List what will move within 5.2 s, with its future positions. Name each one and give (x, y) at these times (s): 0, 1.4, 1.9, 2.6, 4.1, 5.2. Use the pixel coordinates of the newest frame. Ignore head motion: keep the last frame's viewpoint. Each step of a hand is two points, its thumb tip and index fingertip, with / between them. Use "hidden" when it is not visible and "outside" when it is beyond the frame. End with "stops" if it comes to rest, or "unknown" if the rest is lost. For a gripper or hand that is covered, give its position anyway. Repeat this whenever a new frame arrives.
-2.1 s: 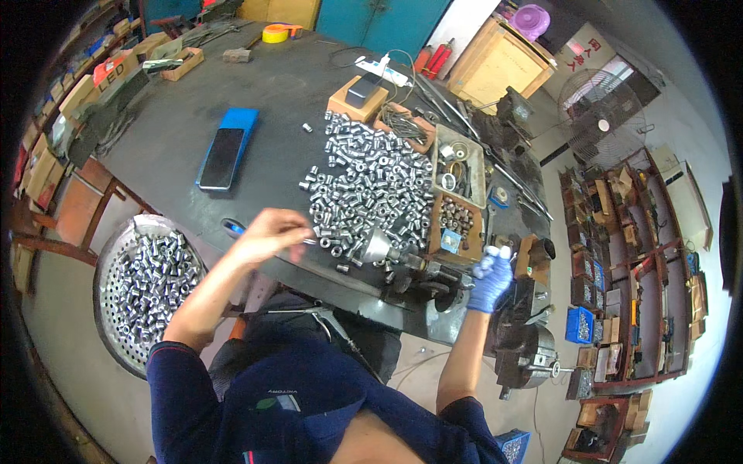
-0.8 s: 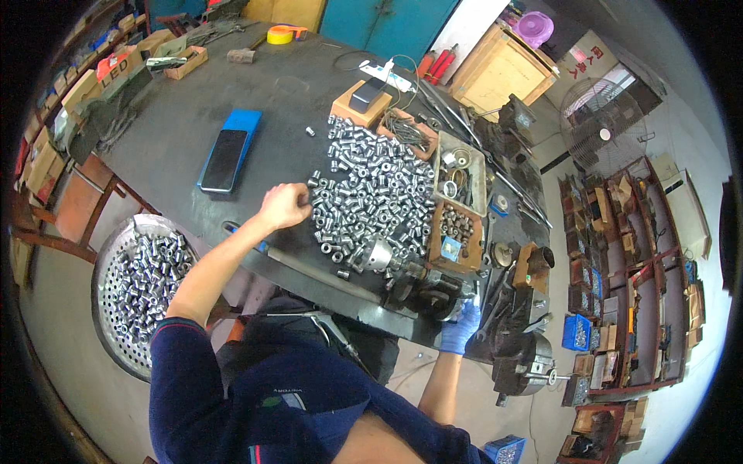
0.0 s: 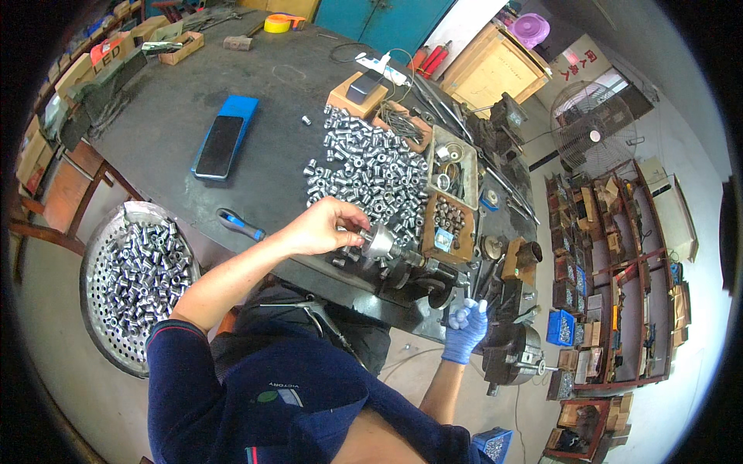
black hand crank of the chuck spindle: (455, 304) (471, 286) (457, 281) (451, 298) (452, 297) (456, 279)
left hand: (361, 242)/(369, 231) (357, 237)/(361, 231) (356, 234)/(358, 227) (142, 259)/(140, 257) (359, 238)/(365, 231) (359, 245)/(366, 231)
right hand: (488, 303)/(469, 301) (520, 278)/(501, 271) (473, 260)/(459, 262) (473, 298)/(460, 296) (473, 290)/(461, 289) (473, 264)/(460, 264)

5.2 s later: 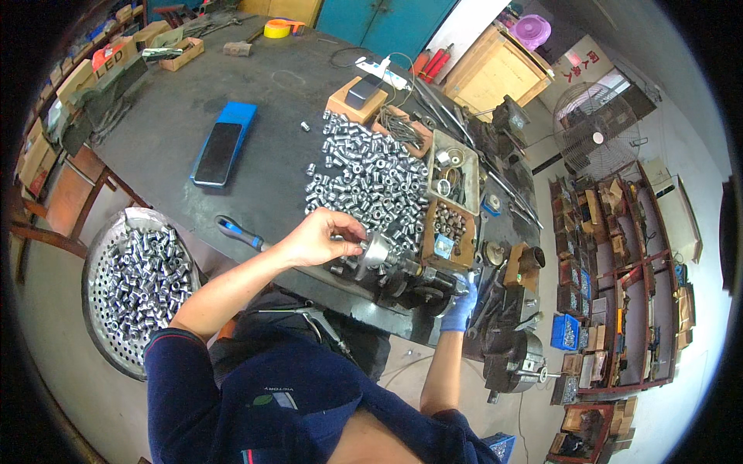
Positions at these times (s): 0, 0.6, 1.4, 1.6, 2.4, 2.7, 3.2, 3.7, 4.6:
black hand crank of the chuck spindle: (459, 287) (467, 283) (467, 285) (470, 303) (452, 310) stops
small silver metal fitting: (363, 245) (361, 244) (328, 240) (237, 243) hidden hidden hidden hidden hidden
left hand: (357, 253)/(365, 239) (363, 237)/(364, 239) (328, 230)/(328, 232) (235, 240)/(234, 242) (162, 261)/(156, 254) (133, 271)/(132, 262) (117, 262)/(111, 253) (310, 179)/(317, 172) (358, 250)/(365, 240)
right hand: (475, 272)/(462, 272) (503, 257)/(487, 258) (505, 259)/(490, 258) (520, 295)/(502, 288) (477, 295)/(465, 298) (479, 295)/(466, 296) (476, 298)/(464, 300) (476, 302)/(461, 301) (481, 307)/(464, 306)

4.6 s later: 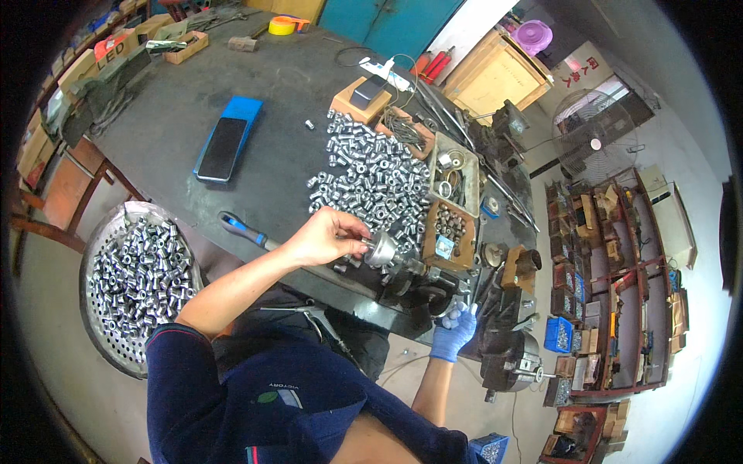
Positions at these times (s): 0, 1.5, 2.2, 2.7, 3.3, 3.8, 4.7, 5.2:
black hand crank of the chuck spindle: (449, 311) (463, 281) (460, 311) (473, 289) (455, 287) (470, 305) (464, 314) (452, 302)
small silver metal fitting: (367, 242) (365, 242) (364, 246) (368, 242) (361, 244) (363, 244) (146, 271) hidden
left hand: (363, 249)/(370, 240) (361, 251)/(370, 241) (363, 249)/(367, 241) (367, 246)/(369, 242) (366, 230)/(353, 254) (368, 242)/(368, 241) (155, 270)/(149, 265) (309, 183)/(309, 172)
right hand: (479, 307)/(463, 306) (501, 258)/(484, 256) (512, 296)/(490, 292) (516, 277)/(498, 272) (472, 280)/(460, 282) (516, 303)/(498, 296) (511, 311)/(493, 305) (471, 292)/(462, 295)

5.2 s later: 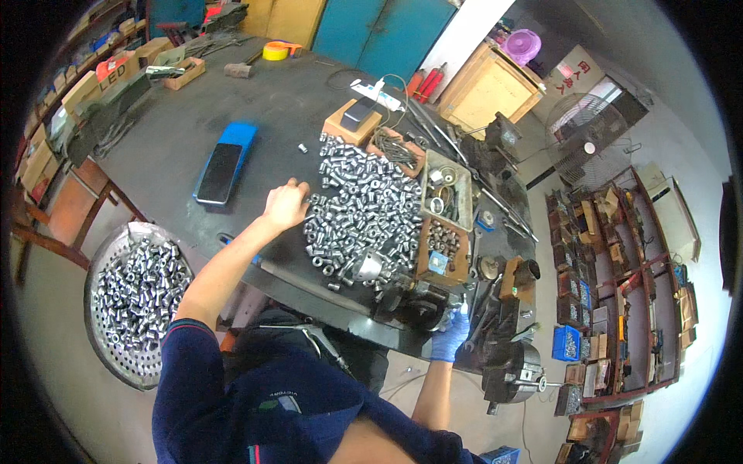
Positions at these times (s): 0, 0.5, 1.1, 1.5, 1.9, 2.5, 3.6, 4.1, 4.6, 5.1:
black hand crank of the chuck spindle: (448, 317) (444, 323) (448, 329) (462, 309) (453, 302) (461, 296) (455, 297) (451, 328) (447, 320) (446, 324)
small silver metal fitting: hidden (325, 228) (355, 263) (352, 261) (356, 262) (353, 260) (353, 259) hidden hidden hidden
left hand: (303, 205)/(302, 195) (325, 230)/(326, 226) (353, 268)/(359, 256) (350, 267)/(355, 257) (352, 270)/(358, 258) (358, 257)/(356, 251) (359, 246)/(342, 270) (161, 271)/(153, 283) (310, 252)/(300, 249) (299, 257)/(295, 253)
right hand: (466, 306)/(458, 309) (468, 312)/(457, 314) (474, 322)/(458, 322) (513, 286)/(494, 286) (467, 287)/(454, 291) (493, 267)/(479, 270) (486, 271)/(473, 273) (484, 327)/(466, 325) (468, 308)/(457, 308) (470, 312)/(458, 313)

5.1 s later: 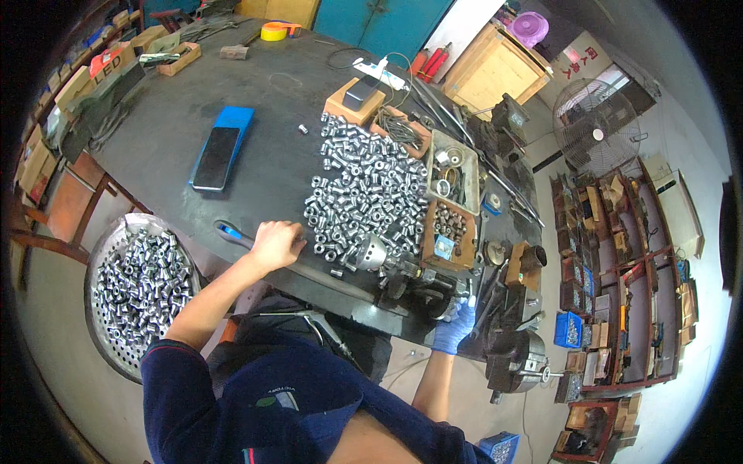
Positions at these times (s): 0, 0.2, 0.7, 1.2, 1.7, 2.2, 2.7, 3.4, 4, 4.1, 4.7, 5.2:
black hand crank of the chuck spindle: (452, 310) (450, 309) (451, 310) (455, 315) (451, 317) (462, 309) (466, 299) (443, 304) (455, 314) (447, 315) (460, 289) (443, 304)
small silver metal fitting: (311, 233) (312, 233) (357, 247) (357, 248) (348, 243) (342, 243) (339, 242) (339, 241) (341, 240) (341, 242) stops
left hand: (300, 242)/(296, 237) (315, 243)/(316, 237) (355, 248)/(360, 242) (351, 253)/(359, 241) (347, 243)/(349, 243) (341, 250)/(347, 239) (337, 251)/(343, 238) (337, 250)/(342, 236) (342, 247)/(345, 239) (343, 244)/(343, 243) (347, 235)/(340, 248) (345, 239)/(346, 239)
right hand: (477, 297)/(464, 299) (475, 299)/(463, 298) (477, 302)/(461, 301) (486, 314)/(468, 313) (489, 309)/(471, 308) (504, 288)/(487, 287) (505, 273)/(488, 274) (465, 295)/(451, 299) (494, 302)/(476, 301) (481, 306)/(465, 306) (496, 264)/(485, 262) (465, 294)/(452, 296)

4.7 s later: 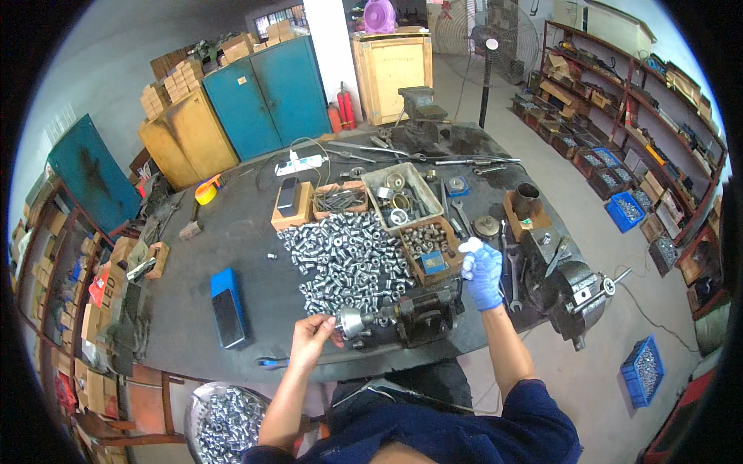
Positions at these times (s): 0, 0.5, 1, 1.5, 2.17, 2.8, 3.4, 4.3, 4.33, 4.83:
black hand crank of the chuck spindle: (461, 290) (465, 308) (469, 297) (476, 304) (477, 308) (475, 309) (480, 310) (477, 308) (477, 309) (478, 296)
left hand: (334, 319)/(339, 329) (334, 322)/(338, 321) (236, 406)/(234, 404) (313, 313)/(306, 314) (313, 336)/(309, 333) (348, 327)/(349, 320) (341, 342)/(336, 330) (343, 325)/(347, 318) (344, 324)/(347, 317) (346, 332)/(347, 318)
right hand: (475, 245)/(465, 251) (478, 286)/(469, 295) (502, 256)/(488, 263) (489, 282)/(479, 291) (491, 285)/(479, 294) (491, 286)/(481, 294) (493, 287)/(482, 294) (495, 285)/(481, 294) (495, 285)/(481, 295) (511, 251)/(488, 264)

